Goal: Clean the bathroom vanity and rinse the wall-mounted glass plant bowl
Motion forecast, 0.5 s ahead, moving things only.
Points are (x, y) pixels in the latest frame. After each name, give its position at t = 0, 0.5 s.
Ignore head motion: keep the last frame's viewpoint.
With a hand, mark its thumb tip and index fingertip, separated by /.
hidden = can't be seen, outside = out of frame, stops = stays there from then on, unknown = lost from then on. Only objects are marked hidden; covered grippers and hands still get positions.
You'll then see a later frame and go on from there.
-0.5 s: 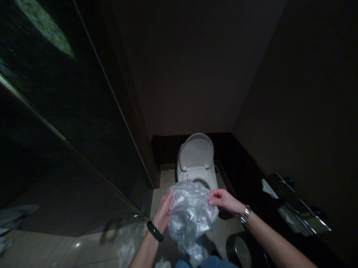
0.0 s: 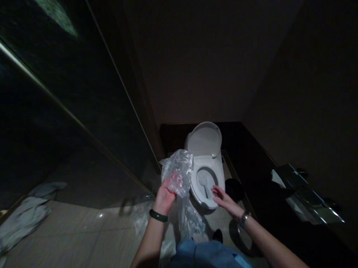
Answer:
clear plastic trash bag: (180, 182) (178, 195)
left hand: (167, 178)/(175, 174) (179, 188)/(157, 172)
right hand: (214, 198)/(213, 186) (190, 193)/(195, 196)

